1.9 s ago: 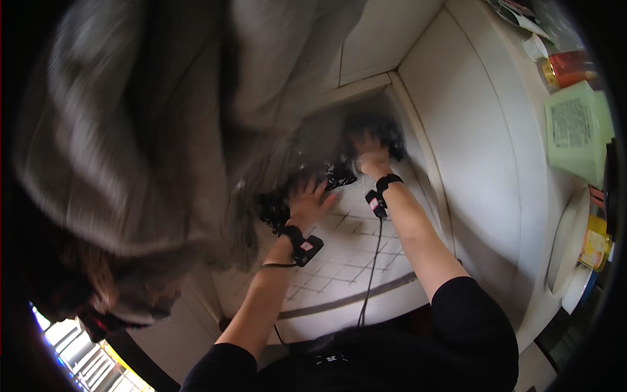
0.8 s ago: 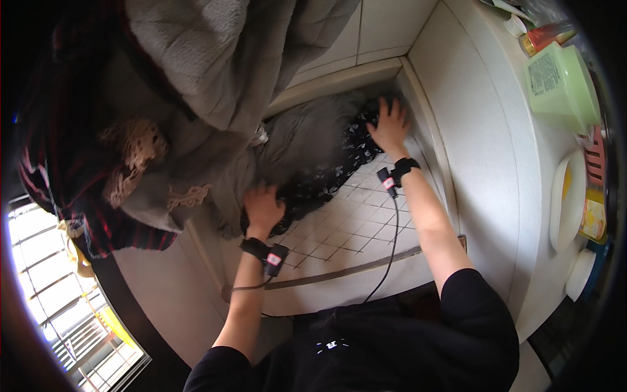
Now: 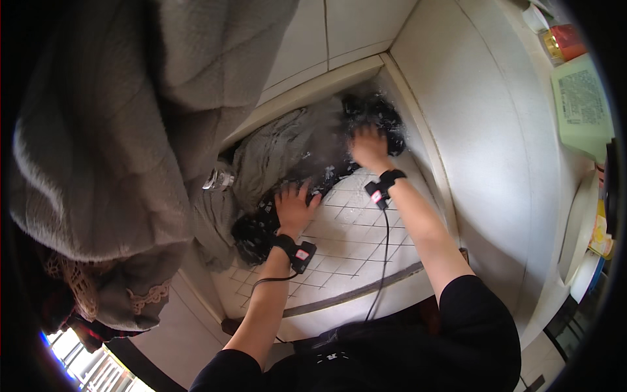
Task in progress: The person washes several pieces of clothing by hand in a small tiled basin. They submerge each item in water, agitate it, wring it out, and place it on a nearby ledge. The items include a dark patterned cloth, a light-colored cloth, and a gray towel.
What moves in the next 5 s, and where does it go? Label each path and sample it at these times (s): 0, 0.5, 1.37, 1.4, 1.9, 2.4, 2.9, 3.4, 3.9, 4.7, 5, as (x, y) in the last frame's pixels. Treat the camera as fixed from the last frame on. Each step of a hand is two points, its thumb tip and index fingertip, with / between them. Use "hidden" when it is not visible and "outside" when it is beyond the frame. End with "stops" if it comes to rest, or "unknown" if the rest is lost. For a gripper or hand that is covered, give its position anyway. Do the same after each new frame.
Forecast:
black garment with white pattern: (328, 171) (305, 189) (323, 180) (326, 179) (332, 177) (326, 163) (334, 142) (347, 122) (341, 157) stops
left hand: (319, 197)/(305, 181) (346, 192)/(330, 166) (337, 198)/(321, 173) (339, 197)/(323, 173) (325, 194)/(302, 172) (281, 211)/(275, 200) (300, 188)/(292, 165) (318, 161)/(316, 146) (270, 219)/(280, 210) (320, 172)/(303, 156) (329, 177)/(313, 162)
right hand: (351, 137)/(360, 129) (338, 152)/(339, 130) (338, 150)/(338, 126) (339, 157)/(336, 133) (341, 161)/(338, 138) (337, 159)/(337, 150) (344, 161)/(337, 130) (349, 140)/(348, 121) (365, 149)/(354, 137) (341, 147)/(338, 123) (337, 141)/(338, 122)

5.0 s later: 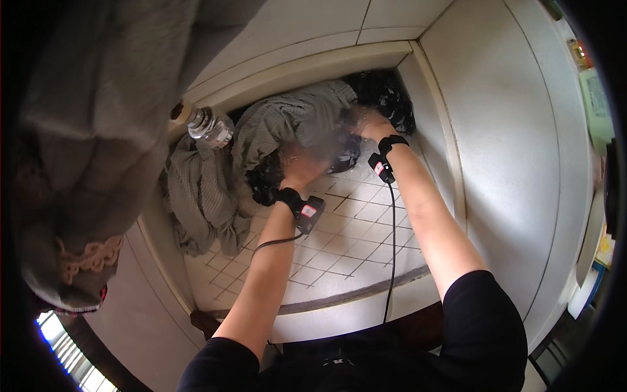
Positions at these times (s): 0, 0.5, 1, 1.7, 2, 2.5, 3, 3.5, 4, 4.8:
black garment with white pattern: (343, 150) (324, 156) (330, 135) (332, 141) (344, 156) outside (247, 377) (252, 282) (221, 302) (214, 317)
left hand: (330, 167)/(315, 149) (242, 205)/(241, 181) (316, 176)/(302, 153) (303, 200)/(297, 180) (306, 257)/(305, 242) (312, 293)/(198, 240) (177, 261)/(177, 241) (225, 321)/(205, 307) (169, 290)/(178, 292) (138, 279)/(153, 261)
right hand: (345, 129)/(348, 111) (369, 141)/(364, 116) (346, 138)/(342, 113) (360, 133)/(365, 114) (353, 190)/(356, 160) unknown

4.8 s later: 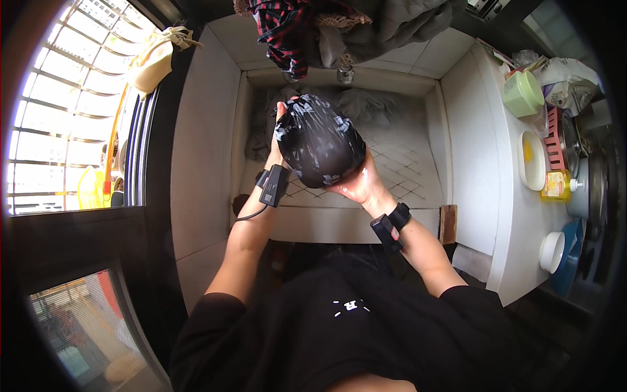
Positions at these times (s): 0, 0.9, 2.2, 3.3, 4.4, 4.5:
black garment with white pattern: (318, 140) (335, 130) (317, 130) (137, 111) (180, 102) (180, 102)
left hand: (279, 104)/(300, 99) (320, 106)/(337, 106) (317, 114)/(301, 112) (248, 189)/(253, 174) (320, 170)/(323, 170) (321, 170)/(324, 170)
right hand: (355, 136)/(325, 135) (342, 123)/(338, 115) (336, 171)/(345, 115) (162, 109)/(134, 96) (350, 151)/(350, 148) (355, 153)/(355, 152)

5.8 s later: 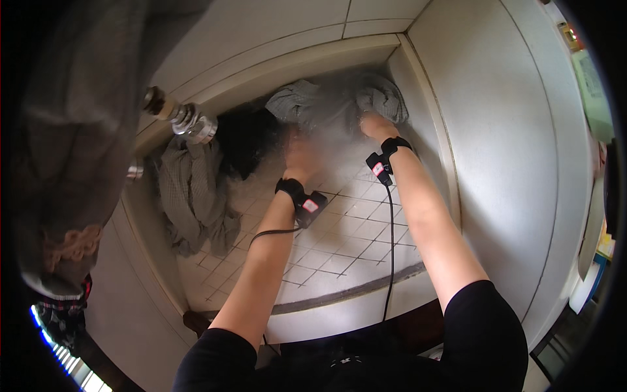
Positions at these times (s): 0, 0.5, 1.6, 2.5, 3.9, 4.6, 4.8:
light gray ribbed knit garment: (335, 103) (299, 167) (330, 119) (295, 138) (281, 197) (204, 302) (196, 236)
left hand: (335, 150)/(312, 137) (246, 219)/(231, 208) (314, 157)/(296, 137) (265, 187)/(253, 163) (281, 253)/(241, 208) (145, 294)/(148, 258) (128, 269)/(140, 235)
right hand: (359, 119)/(362, 114) (360, 118)/(354, 119) (341, 123)/(347, 98) (334, 123)/(324, 98) (305, 235)/(286, 216) outside (345, 293)/(330, 230)

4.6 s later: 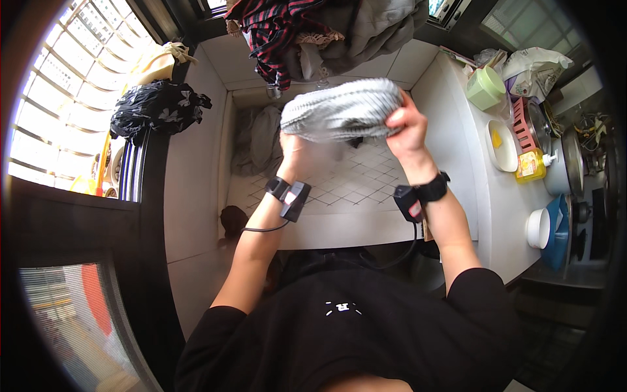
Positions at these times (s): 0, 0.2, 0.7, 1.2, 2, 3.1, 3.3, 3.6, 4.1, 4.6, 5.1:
light gray ribbed knit garment: (341, 110) (309, 125) (318, 149) (330, 142) (332, 138) (310, 151) (284, 112) (193, 44) (159, 74) (168, 84) (168, 84)
left hand: (302, 110)/(308, 103) (281, 109)/(294, 103) (339, 146)/(333, 136) (309, 159)/(314, 109) (318, 118)/(335, 120) (270, 164)/(276, 154) (261, 181)/(260, 169) (251, 207)/(248, 194) (244, 221)/(246, 211) (261, 197)/(264, 189) (272, 170)/(279, 171)
right hand: (393, 121)/(375, 92) (375, 147)/(368, 140) (349, 135)/(324, 136) (347, 139)/(324, 140) (346, 124)/(349, 119) (324, 125)/(310, 118) (306, 67)/(290, 69) outside (157, 105)/(143, 81) (169, 94)/(158, 81) (321, 160)/(318, 146)

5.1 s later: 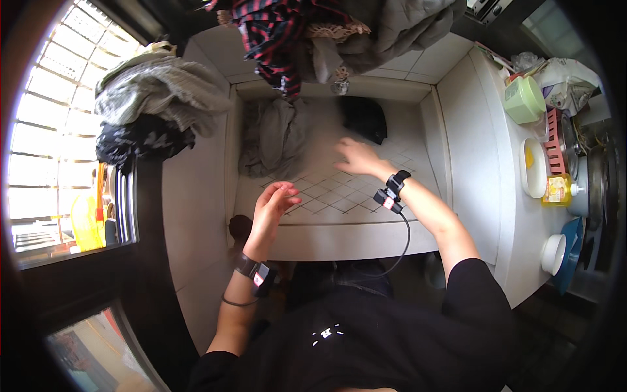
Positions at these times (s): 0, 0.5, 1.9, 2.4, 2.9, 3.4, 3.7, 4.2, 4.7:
plain black garment: (362, 118) (365, 114) (374, 125) (363, 132) (365, 127) (366, 124) (374, 121) stops
left hand: (283, 186)/(291, 186) (316, 186)/(321, 188) (331, 147)/(322, 142) (348, 148)/(342, 132) (342, 141)/(335, 138) (330, 146)/(329, 136) (339, 124)/(327, 117) (355, 147)/(351, 126) (350, 144)/(338, 126)
right hand: (338, 167)/(334, 150) (359, 149)/(364, 131) (418, 124)/(418, 126) (372, 139)/(377, 126) (376, 129)/(382, 118) (392, 133)/(388, 129) (417, 119)/(418, 112) (375, 139)/(382, 125) (381, 131)/(387, 119)

